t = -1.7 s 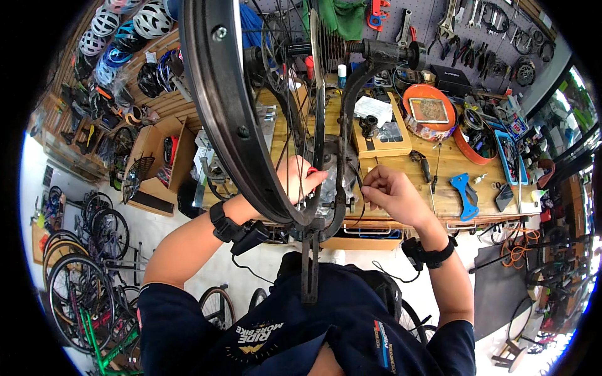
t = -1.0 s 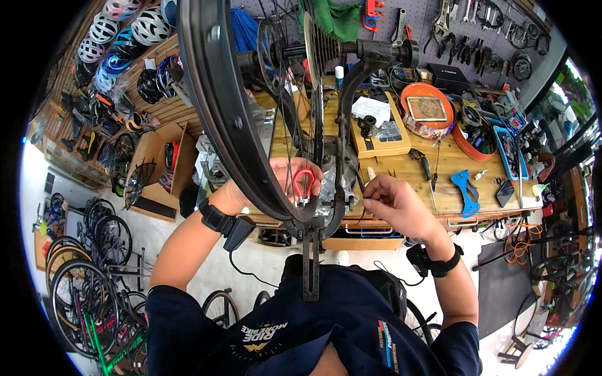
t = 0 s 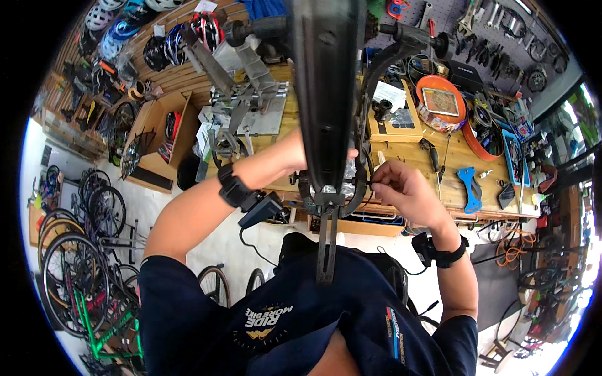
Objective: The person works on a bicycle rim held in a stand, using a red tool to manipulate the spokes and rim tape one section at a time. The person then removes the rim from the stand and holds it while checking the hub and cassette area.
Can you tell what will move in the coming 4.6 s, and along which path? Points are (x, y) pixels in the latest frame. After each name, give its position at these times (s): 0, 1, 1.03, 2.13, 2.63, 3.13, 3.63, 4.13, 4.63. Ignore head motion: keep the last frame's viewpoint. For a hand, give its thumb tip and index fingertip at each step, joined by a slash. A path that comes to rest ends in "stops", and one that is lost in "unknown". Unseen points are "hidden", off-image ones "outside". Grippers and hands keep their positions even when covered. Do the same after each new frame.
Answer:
black bicycle wheel with cassette: (327, 66) (346, 42) (347, 41) (377, 31) (363, 35) (363, 37) (353, 38) (375, 51) (374, 43)
red spoke wrench: hidden (378, 144) (376, 151) (391, 133) (423, 170) (445, 200) (431, 253) (428, 268) (423, 263)
left hand: (359, 151)/(339, 157) (358, 130)/(349, 122) (356, 137)/(346, 127) (340, 129)/(316, 106) (321, 90)/(329, 98) (321, 88)/(341, 104) (336, 111)/(343, 116) outside (328, 95)/(345, 122)
right hand: (376, 188)/(377, 184) (381, 124)/(372, 129) (376, 129)/(367, 134) (400, 127)/(400, 134) (431, 152)/(429, 155) (453, 199)/(450, 203) (439, 255)/(435, 257) (437, 269)/(433, 271) (432, 264)/(428, 266)

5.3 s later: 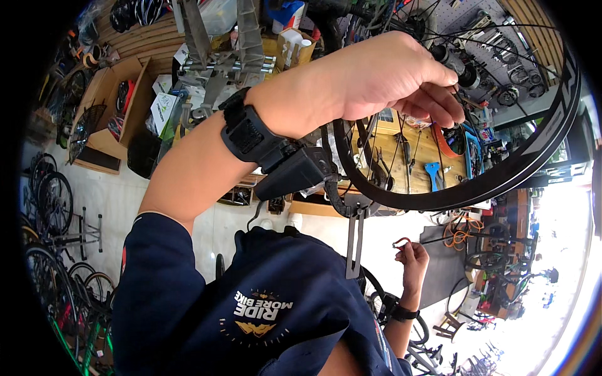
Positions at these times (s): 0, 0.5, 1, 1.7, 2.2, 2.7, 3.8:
red spoke wrench: (401, 243) (415, 228) (420, 240) (389, 155) (375, 157) (369, 156) (395, 156)
left hand: (457, 80)/(449, 100) (395, 122)/(386, 133) (402, 121)/(393, 132) (384, 128)/(362, 105) (373, 134)/(363, 114) (374, 132)/(362, 113) (367, 129)/(359, 107)
right hand: (410, 243)/(405, 245) (425, 227)/(422, 226) (427, 212)/(425, 204) (395, 159)/(391, 145) (380, 157)/(376, 148) (370, 156)/(366, 147) (404, 153)/(398, 144)

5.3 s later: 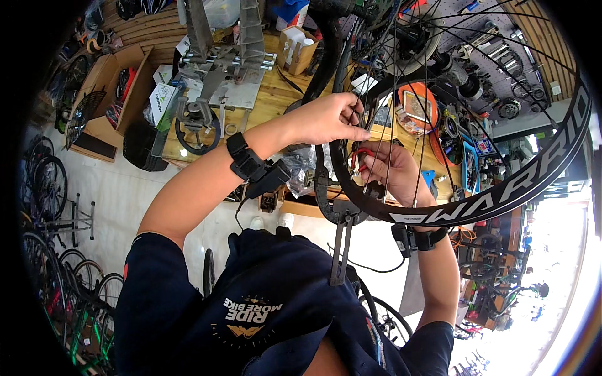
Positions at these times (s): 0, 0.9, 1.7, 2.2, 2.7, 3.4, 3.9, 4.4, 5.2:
black bicycle wheel with cassette: (435, 75) (437, 71) (439, 72) (440, 67) (435, 70) (438, 81) (441, 84) (426, 85) (396, 27)
red spoke wrench: (361, 158) (357, 155) (357, 153) (368, 138) (416, 171) (419, 246) (407, 262) (401, 271) (380, 190)
left hand: (368, 138)/(358, 118) (369, 126)/(363, 115) (367, 127)/(360, 119) (364, 128)/(358, 119) (356, 92)/(347, 80) (345, 105)/(343, 122) (319, 134)/(321, 144) (317, 184)/(317, 160) (306, 242)/(280, 218)
right hand: (367, 159)/(360, 152) (354, 162)/(358, 151) (342, 159)/(361, 159) (374, 138)/(373, 145) (420, 169)/(414, 174) (429, 244)/(421, 248) (414, 261)/(407, 265) (407, 269)/(402, 271) (380, 190)/(381, 189)

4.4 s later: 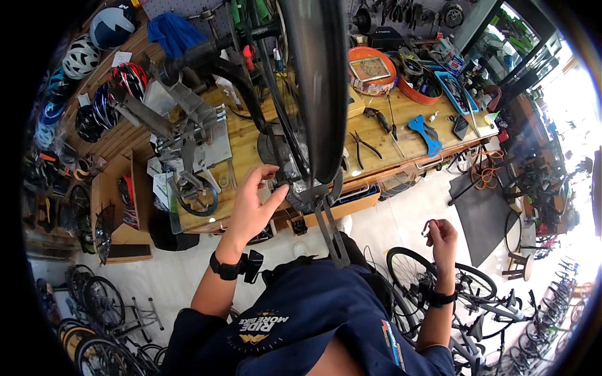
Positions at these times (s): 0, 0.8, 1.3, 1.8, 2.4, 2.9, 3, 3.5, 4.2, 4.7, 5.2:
black bicycle wheel with cassette: (301, 56) (241, 39) (241, 39) (243, 42) (243, 47) (235, 56) (234, 54) (232, 56) (241, 49) (242, 45) (247, 44)
red spoke wrench: (428, 227) (384, 161) (374, 150) (385, 146) stops
black truing stand clamp knob: (362, 19) (362, 19) (362, 19) (362, 19) (356, 25) (366, 24) (368, 23) (367, 25) (370, 21) (380, 20) (373, 25)
left hand: (286, 189)/(277, 170) (274, 239)/(247, 229) (349, 235)/(292, 228) (312, 153)/(279, 146) (309, 192)/(290, 162) (260, 73)/(267, 89) (276, 77)/(272, 92) (292, 101)/(289, 99) (291, 94)/(288, 98) (292, 90)/(287, 93) (288, 85)/(285, 96)
right hand: (431, 222)/(428, 226) (381, 162)/(382, 160) (371, 153)/(376, 147) (388, 97)/(382, 94) (348, 9)/(350, 17) (349, 5)/(352, 29) (351, 5)/(353, 29) (351, 9)/(351, 28) (363, 12)/(357, 17) (383, 14)/(367, 13) (374, 21)/(366, 21)

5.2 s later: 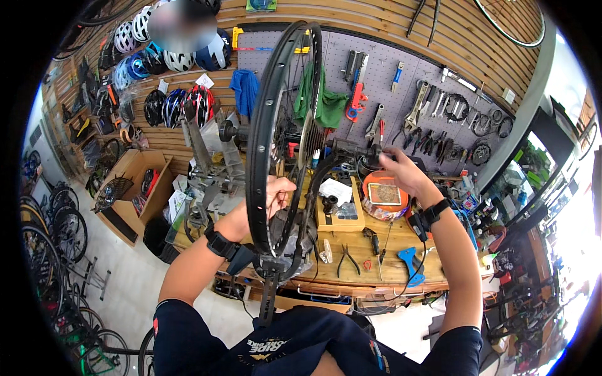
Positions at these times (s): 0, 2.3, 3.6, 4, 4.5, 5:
black bicycle wheel with cassette: (285, 139) (532, 301) (535, 352) (549, 336) (553, 340) (552, 341)
left hand: (290, 183)/(285, 190) (348, 311)/(346, 302) (503, 330)/(504, 327) (535, 360)/(543, 349) (547, 348)/(551, 343) (550, 349)/(553, 344)
right hand: (381, 153)/(381, 150) (561, 275)/(559, 280) unknown

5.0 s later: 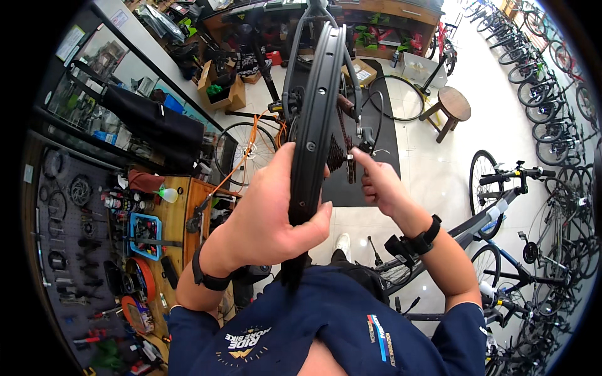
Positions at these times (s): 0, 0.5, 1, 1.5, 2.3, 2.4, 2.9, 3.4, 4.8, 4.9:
black bicycle wheel with cassette: (315, 150) (317, 141) (314, 141) (328, 150) (333, 150) (336, 143) (327, 139) (325, 129) (323, 107) (320, 105)
bicycle chain: (349, 150) (353, 161) (353, 166) (353, 165) (354, 173) (354, 172) (355, 162) (343, 152) stops
left hand: (327, 210)/(320, 169) (331, 194)/(322, 158) (331, 177)/(322, 148) (361, 99)/(349, 88) (332, 4)/(347, 10) (335, 2)/(352, 1) outside/(345, 2) outside/(335, 0) outside outside/(331, 2)
right hand: (354, 150)/(366, 171) (352, 184)/(363, 187) (350, 190)/(362, 200) (348, 191)/(360, 198) (351, 190)/(365, 194) (352, 189)/(364, 194) (353, 182)/(368, 186) (364, 191)/(360, 193) (336, 216)/(327, 211) (336, 216)/(328, 213)

